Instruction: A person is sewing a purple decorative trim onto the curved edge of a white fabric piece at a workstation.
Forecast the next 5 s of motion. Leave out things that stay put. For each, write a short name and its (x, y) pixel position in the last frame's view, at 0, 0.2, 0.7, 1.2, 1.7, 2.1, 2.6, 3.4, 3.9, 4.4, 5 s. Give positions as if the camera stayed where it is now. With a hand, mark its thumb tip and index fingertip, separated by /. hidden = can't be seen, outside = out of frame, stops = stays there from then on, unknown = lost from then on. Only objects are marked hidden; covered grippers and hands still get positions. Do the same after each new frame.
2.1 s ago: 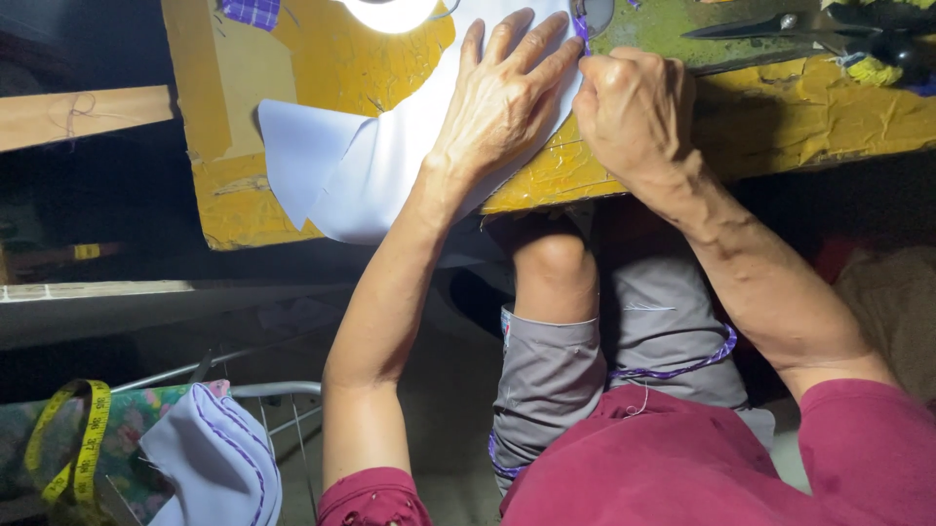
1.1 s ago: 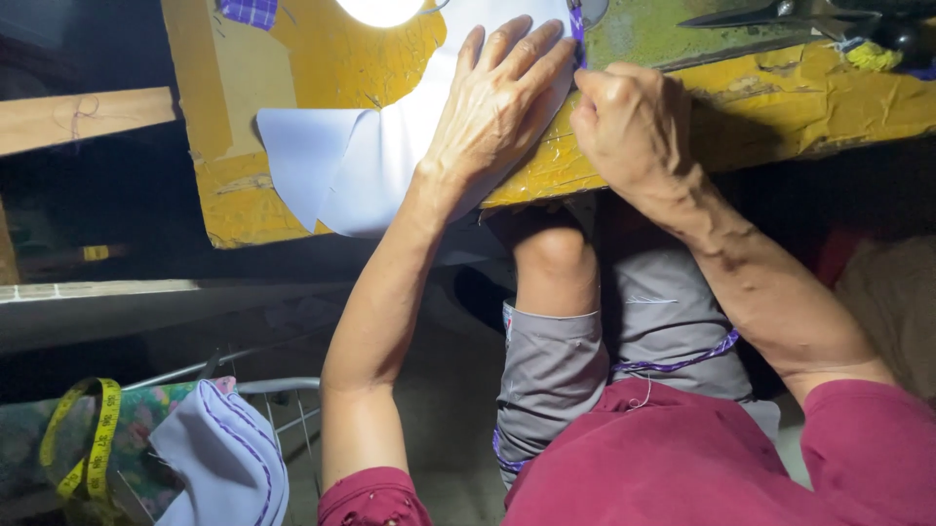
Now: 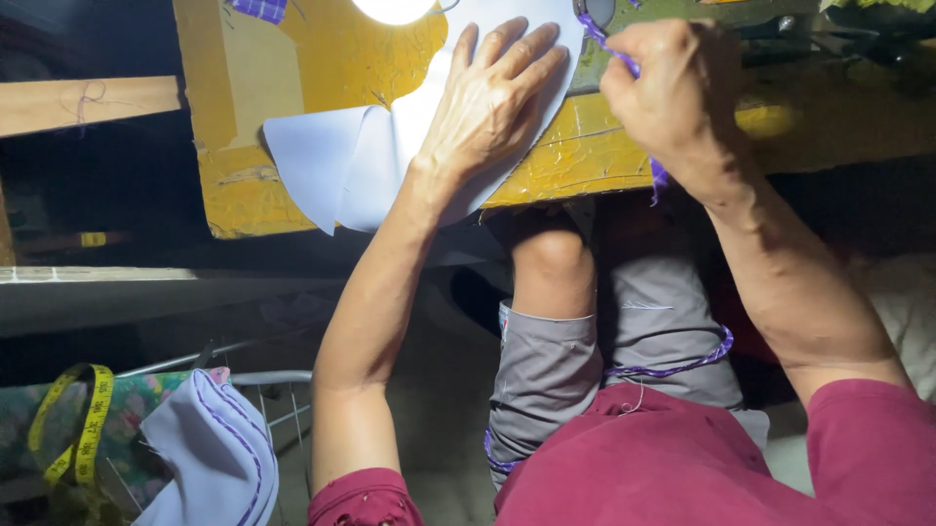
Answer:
white curved fabric piece: (407, 134) (408, 141) (415, 137) (422, 140) (417, 138) (436, 151) (439, 147) (537, 169) (543, 171) (549, 159) (548, 154)
purple plaid trim strip: (658, 172) (664, 181) (586, 57) (589, 42) (667, 155) (674, 193) (588, 53) (663, 163) (618, 92) (590, 49) (614, 78)
left hand: (542, 82)/(563, 50) (552, 84)/(568, 52) (566, 89)/(583, 49) (567, 79)/(581, 32) (556, 89)/(569, 54) (571, 99)/(576, 51) (570, 89)/(581, 47) (545, 89)/(567, 47) (555, 92)/(572, 47) (570, 87)/(585, 42) (553, 81)/(569, 47)
right hand: (618, 53)/(608, 65) (614, 52)/(602, 52) (596, 106)/(592, 102) (606, 92)/(620, 106) (622, 40)/(614, 32) (606, 61)/(596, 38) (605, 106)/(613, 122) (609, 55)/(600, 34) (599, 83)/(589, 65) (608, 103)/(606, 107) (601, 65)/(596, 85)

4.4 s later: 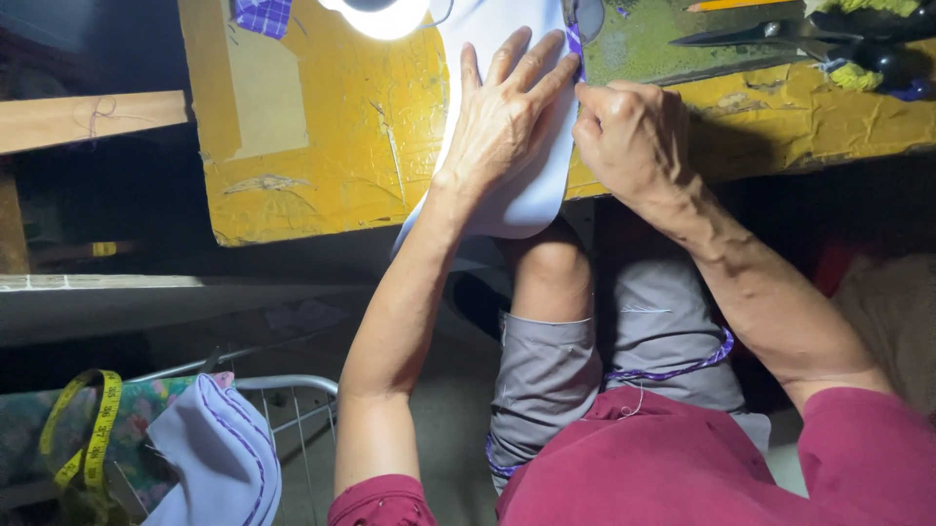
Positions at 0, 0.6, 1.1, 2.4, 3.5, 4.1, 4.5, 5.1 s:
purple plaid trim strip: (578, 61) (601, 89) (610, 103) (594, 100) (575, 71) (572, 47) (623, 80) (577, 71)
left hand: (559, 98)/(573, 55) (542, 92)/(557, 60) (543, 104)/(560, 70) (544, 94)/(564, 56) (554, 94)/(570, 57) (550, 76)/(564, 41) (549, 111)/(563, 78) (550, 108)/(570, 73)
right hand: (597, 112)/(595, 117) (588, 77)/(585, 96) (589, 94)/(581, 79) (587, 93)/(608, 113) (589, 130)/(592, 131) (591, 92)/(604, 110) (599, 75)/(594, 54) (590, 121)/(582, 111)

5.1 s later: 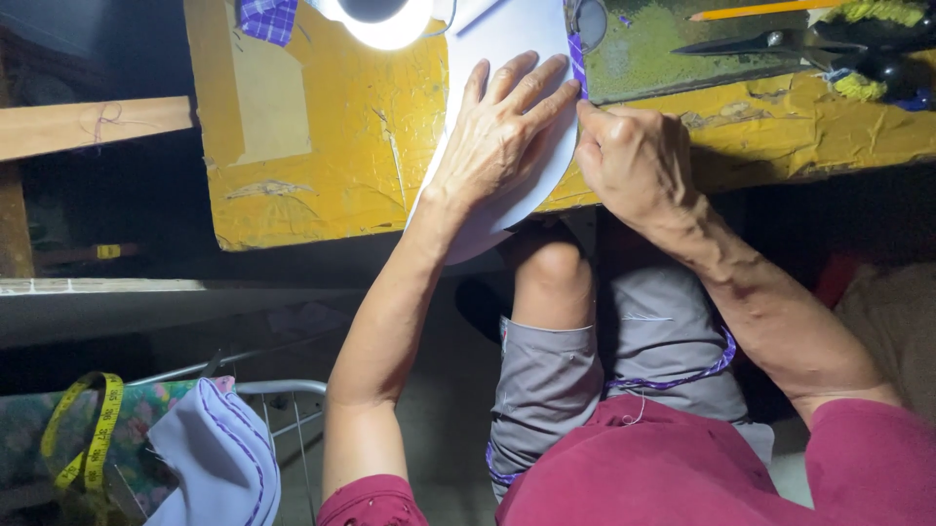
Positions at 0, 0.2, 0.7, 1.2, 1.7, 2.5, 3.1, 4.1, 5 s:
white curved fabric piece: (547, 164) (546, 158) (532, 108) (471, 143) (456, 149) (432, 148) (431, 140) (418, 142) (426, 132)
purple plaid trim strip: (581, 79) (579, 70) (576, 53) (622, 126) (596, 160) (632, 150) (622, 159) (656, 155) (635, 152)
left hand: (553, 116)/(574, 82) (555, 109)/(574, 74) (518, 136)/(507, 76) (398, 187)/(404, 152) (624, 201)/(617, 192) (554, 121)/(564, 77) (563, 108)/(577, 70) (533, 107)/(558, 75) (548, 94)/(565, 58)
right hand: (593, 129)/(585, 119) (593, 125)/(583, 106) (597, 94)/(581, 83) (610, 127)/(615, 121) (651, 106)/(655, 56) (590, 68)/(585, 63) (566, 108)/(575, 104) (592, 52)/(590, 48) (579, 90)/(574, 87)

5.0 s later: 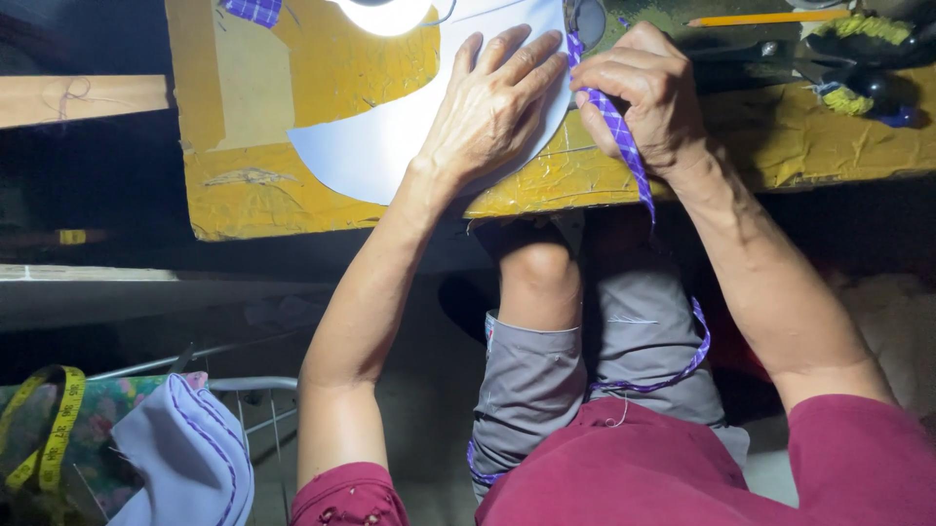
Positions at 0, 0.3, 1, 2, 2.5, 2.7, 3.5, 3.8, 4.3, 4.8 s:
white curved fabric piece: (418, 123) (411, 125) (458, 119) (409, 123) stops
purple plaid trim strip: (630, 153) (643, 158) (611, 171) (624, 179) (620, 172) (621, 170) (597, 174) (598, 170) (608, 166) (592, 173)
left hand: (545, 90)/(563, 55) (545, 86)/(558, 52) (630, 205)/(627, 203) (539, 96)/(566, 61) (537, 87)/(565, 53) (542, 86)/(562, 52) (557, 97)/(571, 66) (560, 97)/(569, 61) (547, 83)/(558, 57) (547, 92)/(558, 59)
right hand: (577, 88)/(572, 85) (580, 78)/(574, 64) (578, 111)/(582, 55) (561, 101)/(576, 94) (559, 97)/(570, 79) (562, 88)/(570, 69) (556, 113)/(564, 100) (557, 104)/(564, 94) (576, 74)/(574, 57) (566, 104)/(569, 89)

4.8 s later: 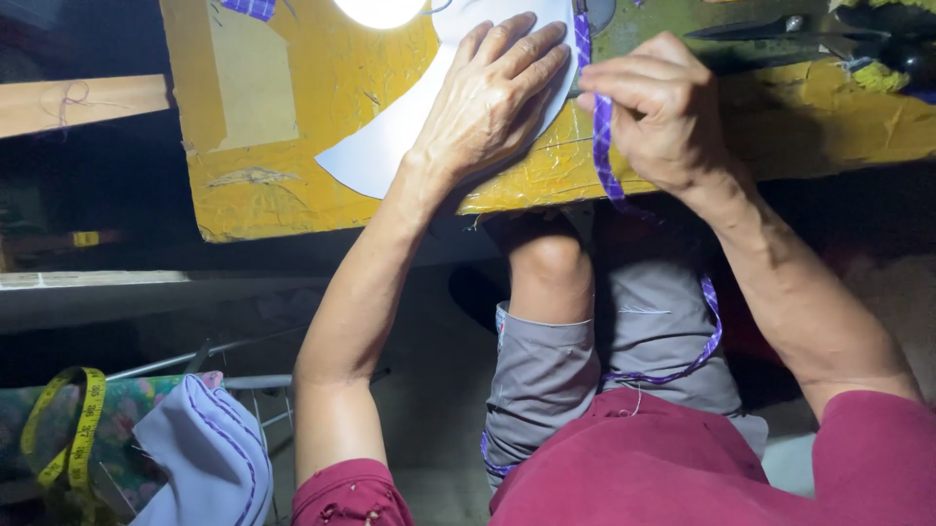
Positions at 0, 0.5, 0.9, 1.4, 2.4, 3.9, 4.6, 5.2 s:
white curved fabric piece: (412, 114) (427, 127) (423, 145) (431, 129) (445, 81) (434, 112) (534, 119) (534, 120)
purple plaid trim strip: (604, 167) (607, 167) (620, 184) (649, 179) (608, 180) (591, 170) (633, 168) (588, 171)
left hand: (556, 83)/(567, 47) (571, 79)/(583, 36) (550, 89)/(581, 30) (556, 85)/(576, 53) (563, 93)/(580, 59) (557, 75)/(571, 40) (539, 74)/(558, 45) (540, 75)/(562, 44)
right hand: (576, 94)/(579, 79) (577, 80)/(585, 71) (607, 78)/(591, 94) (648, 25)/(645, 42) (588, 103)/(585, 95) (589, 80)/(570, 76) (616, 36)/(604, 31) (588, 98)/(578, 94)

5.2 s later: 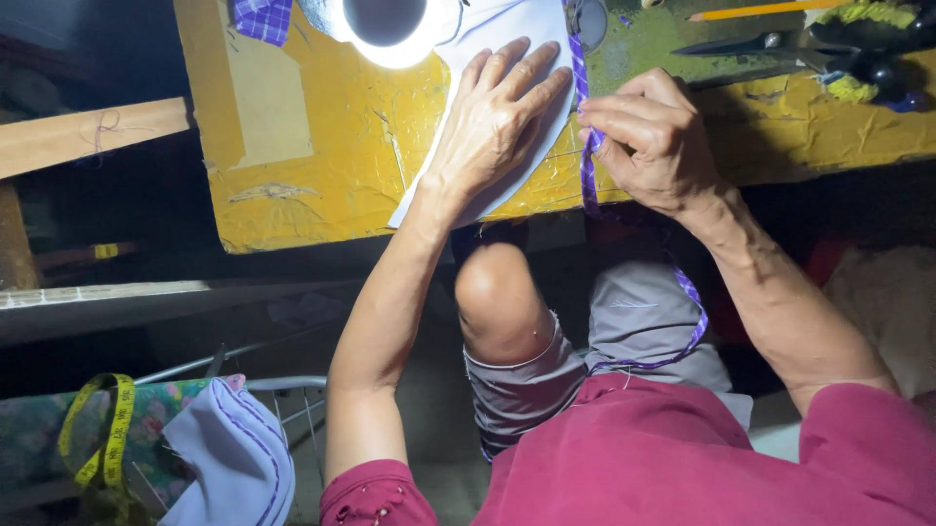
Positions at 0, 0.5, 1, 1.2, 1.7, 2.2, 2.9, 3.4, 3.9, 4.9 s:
white curved fabric piece: (538, 139) (537, 136) (542, 134) (548, 128) (551, 124) (547, 140) (551, 147) (555, 143) (548, 136) (550, 132)
purple plaid trim strip: (589, 187) (595, 181) (590, 187) (591, 178) (595, 181) (615, 186) (602, 188) (599, 191) (614, 182) (593, 182)
right hand: (588, 121)/(579, 117) (587, 79)/(575, 66) (596, 136)/(581, 131) (588, 130)/(582, 126) (590, 108)/(578, 100) (624, 65)/(614, 72) (587, 154)/(584, 146) (593, 135)/(582, 136) (604, 75)/(591, 68) (581, 110)/(575, 110)

